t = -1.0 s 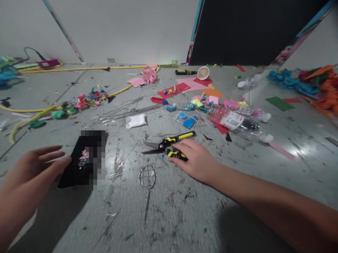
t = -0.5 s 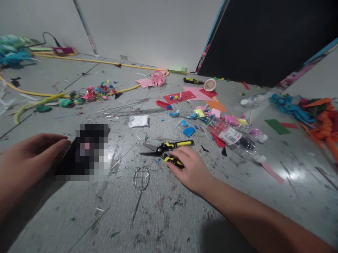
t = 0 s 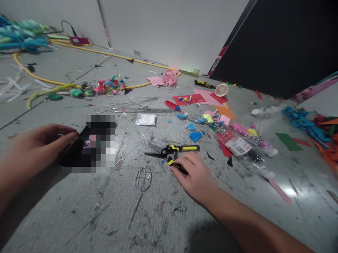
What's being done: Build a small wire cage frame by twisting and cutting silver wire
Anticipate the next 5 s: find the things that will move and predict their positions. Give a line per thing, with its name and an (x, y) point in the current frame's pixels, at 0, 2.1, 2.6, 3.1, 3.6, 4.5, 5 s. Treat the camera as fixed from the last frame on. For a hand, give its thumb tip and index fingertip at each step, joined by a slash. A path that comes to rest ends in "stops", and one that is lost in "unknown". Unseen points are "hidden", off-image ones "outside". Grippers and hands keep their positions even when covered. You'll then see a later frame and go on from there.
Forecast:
right hand: (172, 166)/(174, 166) (169, 163)/(169, 156) (170, 164)/(169, 155) (172, 163)/(168, 155) (175, 165)/(169, 156) (182, 166)/(176, 160) (172, 182)/(162, 177)

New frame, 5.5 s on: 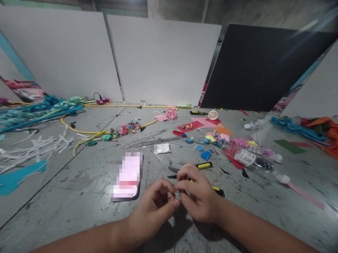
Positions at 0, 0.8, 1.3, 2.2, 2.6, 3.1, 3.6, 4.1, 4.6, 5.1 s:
racket-shaped silver wire frame: (177, 199) (177, 202) (177, 209) (176, 205) (176, 205) (176, 205) (168, 204) (176, 190) (176, 221) (173, 215)
short silver wire piece: hidden hidden hidden hidden hidden hidden hidden hidden (162, 179) (171, 175)
left hand: (179, 198)/(173, 199) (178, 193)/(174, 196) (177, 199)/(178, 207) (173, 185)/(173, 184) (170, 183)/(169, 187) (164, 191)/(169, 184) (156, 188)/(152, 185) (160, 187)/(155, 185) (150, 186)/(150, 191) (169, 180)/(169, 177)
right hand: (181, 190)/(177, 194) (176, 185)/(175, 182) (177, 192)/(177, 192) (174, 185)/(174, 177) (174, 182)/(179, 188) (182, 176)/(180, 178) (177, 193)/(181, 196) (180, 174)/(177, 173) (167, 214)/(177, 216) (176, 176)/(178, 182)

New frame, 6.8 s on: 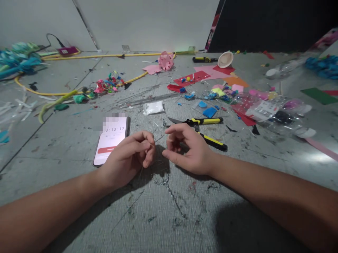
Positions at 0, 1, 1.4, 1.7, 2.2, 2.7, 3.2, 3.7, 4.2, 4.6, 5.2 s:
short silver wire piece: (158, 139) (159, 141) (159, 142) (160, 143) (161, 149) (164, 156) (164, 148) (169, 145) (162, 151) (163, 149) (167, 145)
left hand: (153, 144)/(152, 145) (152, 144)/(153, 140) (152, 142)/(151, 142) (154, 143)/(152, 144) (160, 149)/(158, 149) (162, 146)/(157, 144) (164, 149)/(160, 145) (167, 158)/(164, 160) (165, 155)/(160, 169) (166, 152)/(163, 164) (169, 153)/(163, 168)
right hand: (162, 155)/(165, 135) (165, 151)/(165, 145) (165, 151)/(166, 146) (165, 151)/(165, 148) (164, 153)/(163, 152) (160, 157)/(156, 155) (164, 146)/(166, 145) (161, 153)/(167, 154) (159, 156)/(166, 163) (162, 150)/(169, 160) (162, 145)/(171, 157)

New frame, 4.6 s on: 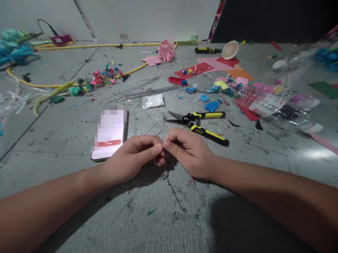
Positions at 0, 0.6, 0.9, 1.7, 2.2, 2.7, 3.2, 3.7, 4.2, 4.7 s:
yellow and black shears: (191, 120) (191, 120) (191, 120) (191, 120) (191, 120) (191, 120) (191, 120) (191, 122) (178, 132) (177, 136)
short silver wire piece: (163, 143) (167, 139) (162, 144) (167, 149) (160, 140) (157, 135) (158, 133) (152, 128) (155, 135) (160, 140)
left hand: (166, 146)/(163, 158) (169, 147)/(163, 163) (166, 149)/(159, 164) (164, 151)/(164, 158) (163, 141)/(159, 146) (159, 136)/(158, 133) (158, 135)/(157, 136) (156, 131)/(151, 131) (160, 136)/(153, 133) (159, 140)/(159, 140)
right hand: (161, 144)/(169, 154) (162, 139)/(171, 151) (158, 142)/(170, 153) (161, 139)/(169, 148) (159, 152)/(155, 143) (168, 142)/(159, 141) (208, 149)/(196, 117) (203, 128)/(191, 113) (189, 136)/(181, 121) (187, 139)/(178, 122)

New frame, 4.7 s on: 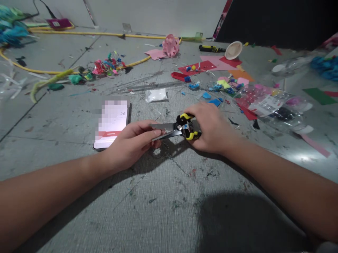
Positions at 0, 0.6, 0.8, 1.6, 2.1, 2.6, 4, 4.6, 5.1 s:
left hand: (164, 131)/(164, 132) (166, 132)/(162, 132) (167, 134)/(162, 134) (167, 135)/(166, 136) (167, 137)/(166, 140) (165, 135)/(165, 139) (164, 135)/(160, 139) (165, 135)/(160, 140) (164, 135)/(156, 141)
right hand: (189, 134)/(182, 116) (188, 134)/(182, 118) (188, 134)/(182, 118) (188, 133)/(182, 120) (186, 137)/(182, 121) (186, 138)/(181, 123) stops

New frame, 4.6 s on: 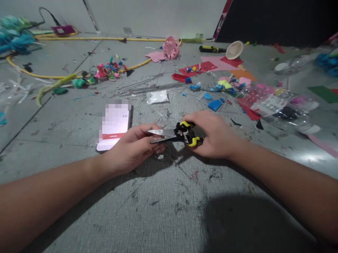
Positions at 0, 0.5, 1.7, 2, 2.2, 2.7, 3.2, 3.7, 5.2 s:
yellow and black shears: (183, 134) (184, 133) (185, 133) (184, 133) (184, 133) (186, 131) (184, 132) (184, 132) (189, 129)
short silver wire piece: (163, 136) (163, 136) (162, 136) (163, 136) (163, 136) (162, 134) (161, 134) (159, 134) (158, 123)
left hand: (167, 138)/(162, 142) (166, 137)/(158, 143) (166, 138)/(159, 142) (167, 139)/(161, 142) (166, 139)/(162, 142) (165, 135)/(159, 139) (164, 138)/(158, 141) (162, 132)/(162, 133) (159, 125)/(159, 126)
right hand: (187, 141)/(180, 127) (187, 140)/(181, 126) (188, 140)/(182, 128) (188, 141)/(182, 128) (188, 140)/(182, 128) (188, 139)/(182, 124) (188, 139)/(182, 126) (188, 140)/(182, 126) (183, 139)/(191, 136)

